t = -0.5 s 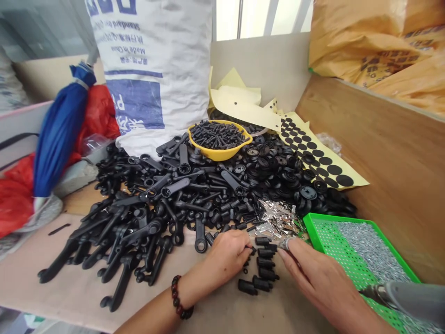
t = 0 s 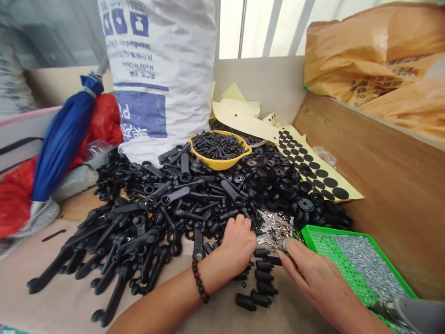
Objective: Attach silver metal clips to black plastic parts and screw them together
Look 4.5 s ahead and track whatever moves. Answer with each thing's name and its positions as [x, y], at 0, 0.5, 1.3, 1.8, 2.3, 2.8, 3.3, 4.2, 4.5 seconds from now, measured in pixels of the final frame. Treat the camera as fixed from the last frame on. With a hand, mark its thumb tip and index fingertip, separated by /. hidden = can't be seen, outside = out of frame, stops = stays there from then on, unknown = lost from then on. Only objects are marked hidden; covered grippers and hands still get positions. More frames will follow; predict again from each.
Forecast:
black plastic sleeve: hidden hidden hidden [250, 237] [266, 256] [261, 259] [272, 272] [272, 268] [271, 268]
silver metal clip: hidden [265, 239] [270, 239] [277, 245] [274, 261] [279, 270] hidden hidden hidden
left hand: [248, 242]/[248, 246] [248, 235]/[254, 235] [261, 243]/[261, 236] [244, 243]/[250, 238] [266, 259]/[271, 243] [263, 253]/[260, 250] [278, 266]/[272, 267] [275, 267]/[267, 269] [274, 266]/[265, 266]
right hand: [280, 252]/[287, 264] [277, 250]/[278, 263] [279, 251]/[282, 266] [287, 255]/[290, 270] [282, 270]/[279, 283] [290, 279]/[288, 290] [283, 278]/[279, 291] [281, 278]/[276, 289] [282, 274]/[280, 293]

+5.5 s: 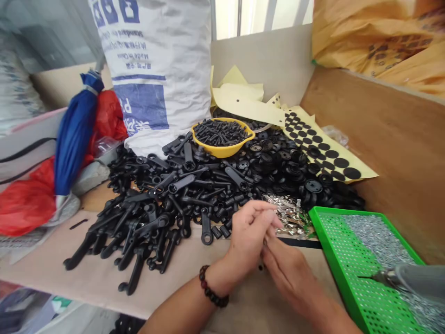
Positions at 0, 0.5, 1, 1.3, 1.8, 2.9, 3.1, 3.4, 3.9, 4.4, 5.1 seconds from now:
black plastic sleeve: hidden [243, 233] [249, 246] [252, 254] hidden hidden hidden hidden hidden hidden hidden
black plastic sleeve with pin: [253, 275] [253, 275] [253, 275] [253, 275] [253, 275] [218, 301] [226, 297] [238, 293] [255, 286] stops
black plastic sleeve with pin: hidden hidden [223, 292] [223, 292] [223, 292] hidden hidden [259, 271] [256, 267] stops
left hand: [272, 211]/[277, 212] [249, 207]/[244, 202] [256, 250]/[266, 243] [256, 258]/[265, 253] [251, 232]/[256, 240] [209, 305]/[225, 303] [239, 301]/[246, 310] [255, 291]/[259, 298] [239, 259]/[250, 266] [234, 237]/[241, 243] [255, 220]/[260, 228]
right hand: [267, 248]/[259, 257] [251, 249]/[248, 256] [259, 253]/[257, 266] [262, 252]/[262, 268] [258, 301]/[261, 318] [244, 287]/[237, 294] [268, 280]/[256, 285] [281, 272]/[266, 265] [288, 246]/[287, 258] [272, 218]/[270, 222] [268, 222]/[270, 231]

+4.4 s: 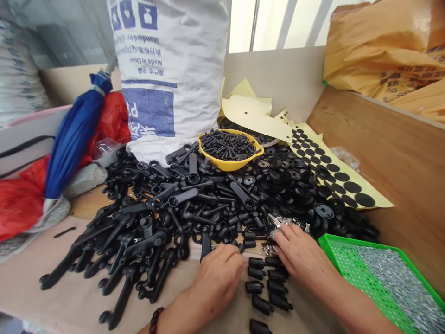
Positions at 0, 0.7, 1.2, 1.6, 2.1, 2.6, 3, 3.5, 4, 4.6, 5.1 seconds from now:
black plastic sleeve: hidden hidden hidden [252, 234] [279, 265] [280, 271] [282, 275] [280, 276] [283, 280] [285, 289] [286, 291]
silver metal clip: hidden [270, 248] [276, 247] [280, 249] [288, 266] hidden hidden hidden hidden hidden hidden
left hand: [239, 265]/[246, 273] [263, 247]/[268, 256] [250, 249]/[252, 251] [255, 234]/[258, 229] [280, 263]/[279, 259] [282, 270]/[285, 265] [285, 270]/[284, 269] [284, 281]/[288, 274] [284, 277]/[282, 274] [291, 295]/[300, 295] [292, 293]/[285, 285]
right hand: [279, 242]/[277, 247] [278, 251]/[280, 262] [286, 251]/[291, 268] [292, 259]/[296, 275] [297, 274]/[290, 283] [296, 277]/[289, 287] [298, 282]/[290, 292] [303, 296]/[289, 295] [295, 291]/[289, 298] [304, 296]/[289, 302] [296, 293]/[291, 312]

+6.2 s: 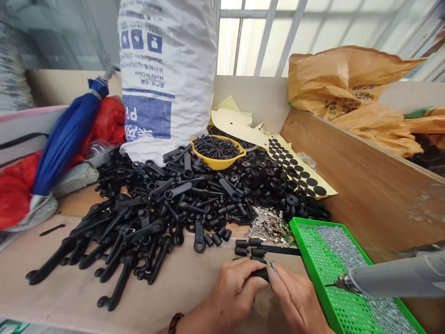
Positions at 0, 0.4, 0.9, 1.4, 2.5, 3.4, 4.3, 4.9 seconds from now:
left hand: [263, 277]/[273, 277] [247, 239]/[254, 238] [237, 232]/[241, 238] [241, 230]/[244, 236] [254, 223]/[251, 228] [239, 223]/[244, 226] [231, 223]/[236, 221] [242, 223]/[238, 220]
right hand: [275, 273]/[268, 290] [264, 237]/[271, 252] [254, 227]/[252, 233] [260, 228]/[261, 236] [265, 238]/[265, 234] [267, 229]/[261, 232] [250, 223]/[247, 225] [248, 221]/[245, 226]

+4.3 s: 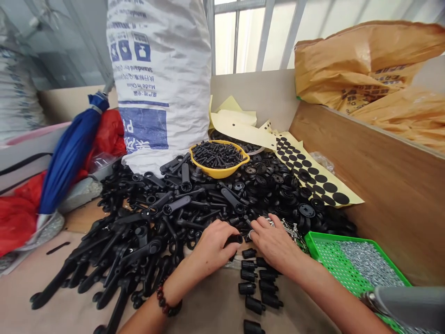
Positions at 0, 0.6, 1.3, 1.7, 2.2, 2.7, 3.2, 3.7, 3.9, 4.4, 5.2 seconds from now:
black plastic sleeve: [235, 239] [232, 239] [272, 264] [276, 270] [272, 277] [283, 291] [278, 288] [246, 291] [233, 303] stops
silver metal clip: hidden hidden [291, 262] [283, 257] hidden hidden hidden hidden hidden hidden hidden
left hand: [235, 243]/[241, 240] [246, 247]/[242, 241] [281, 271]/[275, 263] [285, 286]/[281, 273] [276, 283]/[287, 275] [283, 294]/[298, 289] [283, 289]/[296, 288] [251, 296]/[257, 294] [236, 301]/[240, 306] [230, 295]/[238, 296] [217, 261]/[225, 259]
right hand: [257, 239]/[254, 242] [255, 238]/[252, 243] [276, 256]/[278, 266] [289, 263]/[288, 268] [289, 281]/[289, 293] [292, 289]/[281, 296] [294, 292]/[288, 312] [267, 294]/[272, 314] [270, 286]/[280, 304] [269, 271]/[274, 284] [254, 235]/[251, 238]

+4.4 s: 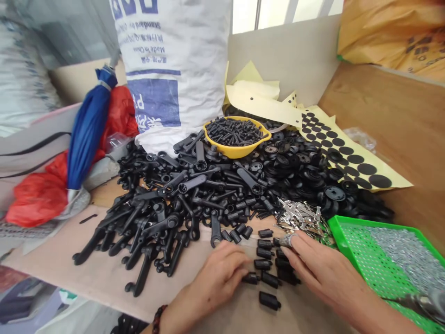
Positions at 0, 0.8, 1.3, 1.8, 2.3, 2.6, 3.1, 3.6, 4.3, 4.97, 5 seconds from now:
black plastic sleeve: [235, 237] [237, 231] [248, 225] [262, 230] [273, 242] [277, 247] [280, 255] [281, 255] [282, 259] [279, 266] [279, 266]
silver metal clip: hidden hidden hidden [305, 235] [286, 242] hidden hidden hidden hidden hidden hidden
left hand: [244, 267]/[252, 268] [231, 236]/[239, 235] [247, 233]/[252, 227] [266, 234]/[266, 227] [284, 247]/[284, 238] [286, 250]/[287, 244] [282, 254]/[293, 253] [285, 257]/[295, 261] [286, 263]/[292, 261] [283, 270]/[290, 271] [284, 271]/[291, 271]
right hand: [286, 248]/[290, 260] [269, 214]/[265, 217] [268, 215]/[271, 224] [283, 231]/[282, 237] [290, 248]/[292, 260] [295, 250]/[289, 263] [295, 262]/[285, 273] [300, 266]/[284, 258] [297, 261]/[281, 259] [298, 274]/[292, 286] [297, 274]/[293, 286]

